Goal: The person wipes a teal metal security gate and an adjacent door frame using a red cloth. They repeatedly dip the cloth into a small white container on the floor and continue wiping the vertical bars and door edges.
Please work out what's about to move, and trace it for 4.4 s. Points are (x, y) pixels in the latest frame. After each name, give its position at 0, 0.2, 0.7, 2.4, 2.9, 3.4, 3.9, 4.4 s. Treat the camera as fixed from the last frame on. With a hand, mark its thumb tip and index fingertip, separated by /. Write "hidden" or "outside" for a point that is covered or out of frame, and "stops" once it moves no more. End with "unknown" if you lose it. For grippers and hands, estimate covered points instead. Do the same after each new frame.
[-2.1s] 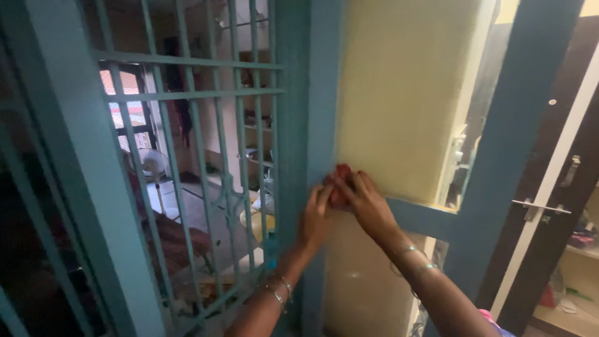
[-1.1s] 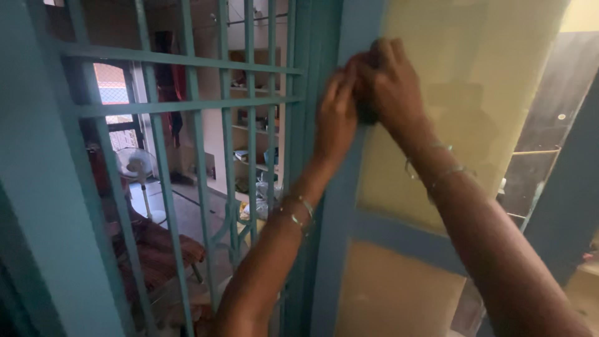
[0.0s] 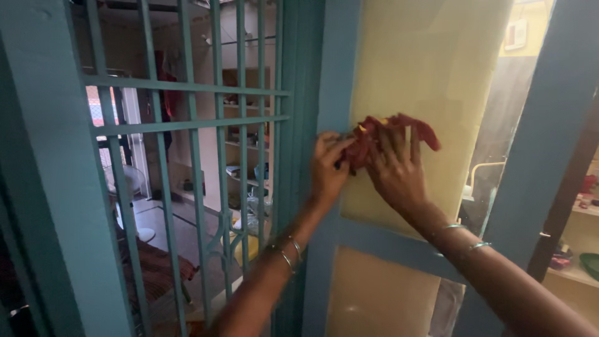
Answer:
red cloth: (382, 137) (380, 140) (387, 62) hidden hidden hidden outside (414, 28)
left hand: (347, 160)/(353, 138) (346, 164)/(349, 142) (357, 87)/(366, 68) (351, 37)/(349, 18) (380, 12)/outside (480, 9)/outside (523, 13)/outside (402, 72)/(401, 38)
right hand: (367, 158)/(369, 134) (373, 160)/(370, 141) (392, 60)/(399, 51) unknown

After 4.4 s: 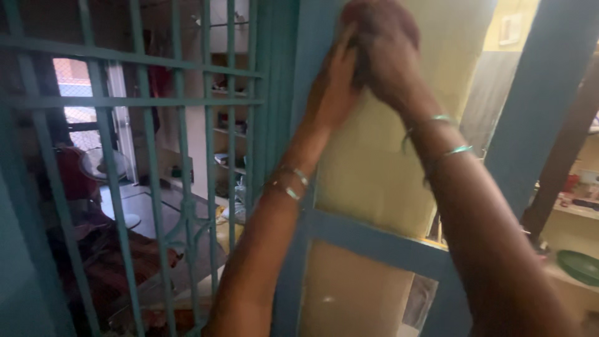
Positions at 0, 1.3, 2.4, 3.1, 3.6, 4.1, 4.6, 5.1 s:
red cloth: (373, 23) (447, 131) (385, 157) (401, 204) (329, 195) (389, 219) (425, 246) (363, 225)
left hand: (362, 67)/(361, 34) (412, 159)/(416, 154) (354, 186)/(367, 166) (367, 218)/(381, 198) (303, 220)/(315, 200) (358, 235)/(369, 218) (392, 262)/(402, 244) (321, 244)/(332, 229)
right hand: (361, 49)/(353, 27) (434, 161)/(425, 129) (397, 187)/(381, 165) (402, 231)/(392, 204) (333, 220)/(327, 196) (383, 250)/(382, 217) (423, 274)/(415, 245) (362, 252)/(344, 232)

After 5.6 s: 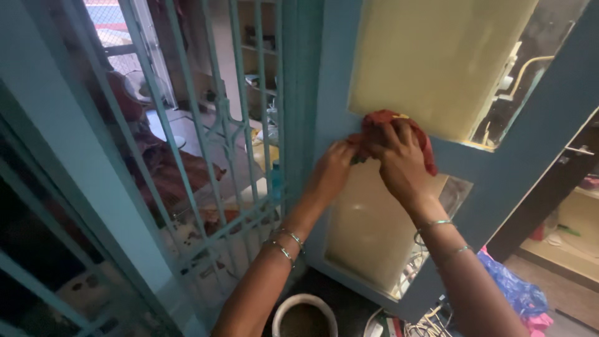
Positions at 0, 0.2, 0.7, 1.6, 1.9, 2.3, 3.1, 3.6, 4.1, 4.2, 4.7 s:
red cloth: (388, 131) (382, 138) (372, 201) (381, 177) (440, 195) (500, 199) (368, 148) (317, 145) (368, 161) (398, 171) (529, 171)
left hand: (346, 159)/(358, 145) (344, 164)/(354, 148) (340, 211)/(346, 204) (364, 182)/(368, 171) (420, 203)/(421, 191) (463, 207)/(476, 193) (350, 162)/(356, 145) (306, 158)/(308, 144) (356, 171)/(357, 149) (387, 174)/(389, 152) (488, 170)/(510, 153)
right hand: (382, 158)/(362, 150) (382, 165)/(364, 153) (366, 221)/(355, 207) (387, 193)/(381, 167) (444, 210)/(440, 186) (478, 212)/(499, 193) (368, 169)/(366, 134) (322, 155)/(314, 136) (368, 189)/(367, 152) (394, 188)/(399, 151) (533, 166)/(526, 139)

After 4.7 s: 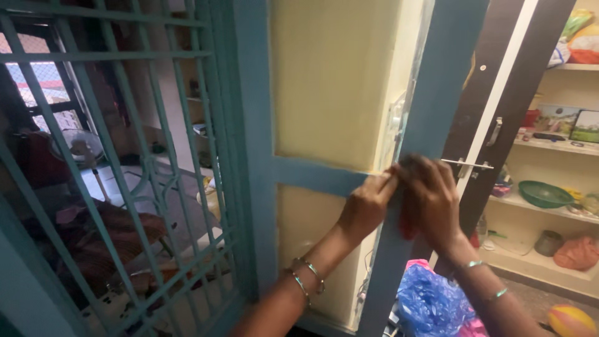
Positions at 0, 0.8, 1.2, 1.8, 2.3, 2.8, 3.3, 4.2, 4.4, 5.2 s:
red cloth: (408, 185) (386, 156) (367, 161) (307, 171) (327, 179) (366, 198) (294, 189) (260, 228) (265, 248) (270, 201)
left hand: (385, 188)/(396, 172) (364, 169)/(372, 157) (344, 175)/(354, 161) (285, 172)/(298, 159) (310, 192)/(320, 179) (348, 215)/(355, 208) (277, 199)/(281, 183) (251, 237)/(255, 224) (260, 257)/(264, 252) (261, 197)/(264, 190)
right hand: (409, 181)/(398, 161) (383, 170)/(383, 151) (364, 177)/(364, 159) (314, 176)/(305, 157) (337, 191)/(326, 170) (379, 215)/(370, 200) (311, 196)/(295, 185) (270, 237)/(258, 223) (274, 257)/(265, 242) (283, 230)/(277, 187)

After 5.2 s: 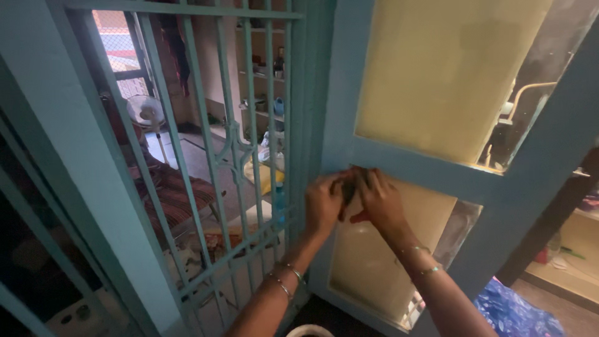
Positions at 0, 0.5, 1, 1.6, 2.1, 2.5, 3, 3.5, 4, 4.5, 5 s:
red cloth: (349, 187) (438, 203) (440, 229) (350, 210) (415, 239) (419, 258) (354, 240) (342, 242) (338, 255) (334, 270) (332, 286)
left hand: (341, 182)/(344, 174) (421, 210)/(428, 199) (421, 239)/(430, 231) (338, 213)/(341, 205) (400, 252)/(400, 244) (404, 263)/(405, 255) (344, 243)/(343, 234) (325, 252)/(331, 241) (324, 265)/(327, 253) (320, 273)/(325, 268) (322, 286)/(322, 283)
right hand: (358, 220)/(358, 173) (447, 228)/(445, 201) (450, 248)/(443, 226) (357, 222)/(350, 200) (423, 260)/(416, 241) (425, 278)/(421, 253) (363, 252)/(354, 234) (344, 262)/(342, 242) (341, 268)/(336, 249) (342, 284)/(337, 269) (339, 303)/(335, 288)

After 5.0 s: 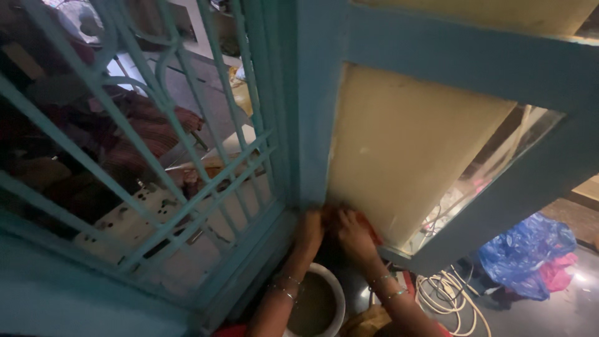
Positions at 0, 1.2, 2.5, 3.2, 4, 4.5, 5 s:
red cloth: (332, 219) (417, 267) (297, 82) (294, 169) (304, 217) (317, 230) (387, 257)
left hand: (321, 219)/(322, 216) (414, 257)/(418, 258) (287, 91)/(282, 60) (289, 177)/(292, 168) (296, 221)/(297, 219) (312, 235)/(312, 236) (381, 260)/(380, 255)
right hand: (341, 237)/(337, 222) (421, 289)/(424, 265) (305, 87)/(297, 55) (302, 189)/(297, 170) (316, 229)/(311, 216) (326, 245)/(323, 237) (395, 268)/(392, 261)

